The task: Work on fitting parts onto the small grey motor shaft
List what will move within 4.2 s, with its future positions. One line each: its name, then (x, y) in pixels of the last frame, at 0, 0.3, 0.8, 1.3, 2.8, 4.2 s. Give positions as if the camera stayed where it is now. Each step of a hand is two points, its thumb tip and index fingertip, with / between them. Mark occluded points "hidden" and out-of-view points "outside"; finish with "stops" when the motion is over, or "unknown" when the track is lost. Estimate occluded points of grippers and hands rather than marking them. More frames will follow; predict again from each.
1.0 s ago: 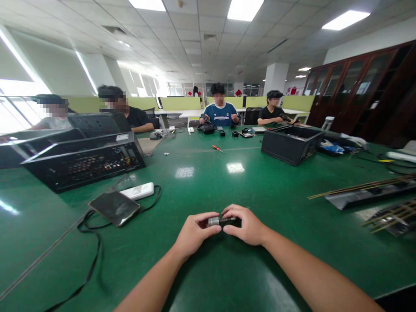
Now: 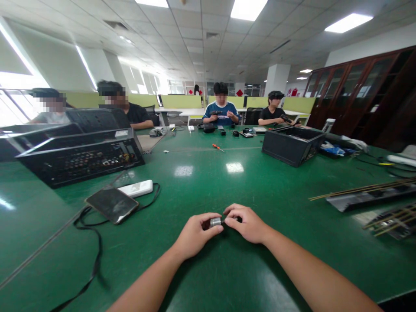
right hand: (227, 221)/(226, 226) (227, 221)/(226, 227) (228, 218)/(229, 224) (229, 217)/(229, 225) (233, 212)/(236, 223) (235, 210)/(237, 221)

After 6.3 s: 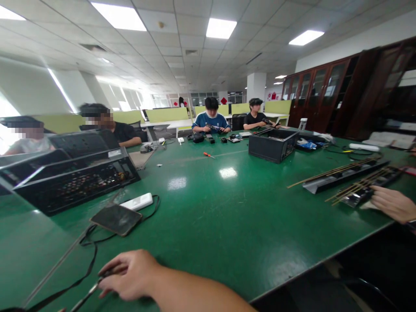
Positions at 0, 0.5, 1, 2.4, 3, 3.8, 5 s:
small grey motor with shaft: (75, 308) hidden hidden (216, 216) stops
right hand: (96, 292)/(96, 278) outside (180, 220)/(173, 234) (225, 216)/(224, 215) (226, 216)/(225, 215) (227, 216)/(227, 216) (229, 214)/(228, 215)

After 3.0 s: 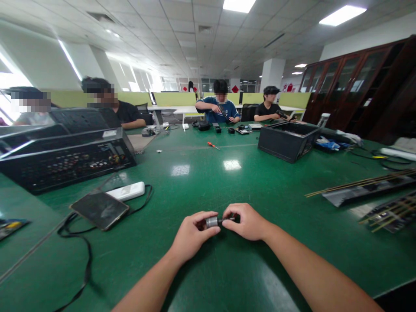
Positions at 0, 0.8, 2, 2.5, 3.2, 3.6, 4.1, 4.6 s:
right hand: (225, 224)/(224, 222) (226, 224)/(226, 223) (229, 222)/(228, 222) (230, 221)/(229, 221) (231, 222)/(231, 221) (232, 221)/(232, 221) (234, 221)/(233, 220) (236, 219)/(235, 219)

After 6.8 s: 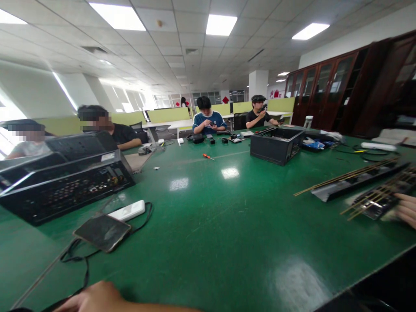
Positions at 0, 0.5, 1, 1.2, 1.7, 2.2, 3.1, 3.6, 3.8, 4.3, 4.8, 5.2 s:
small grey motor with shaft: hidden hidden (156, 287) (210, 233) (209, 225) stops

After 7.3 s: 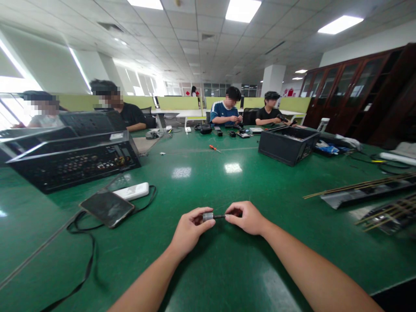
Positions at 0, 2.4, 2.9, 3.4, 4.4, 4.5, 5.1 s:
small grey motor with shaft: (209, 217) hidden hidden (93, 287) (211, 216) stops

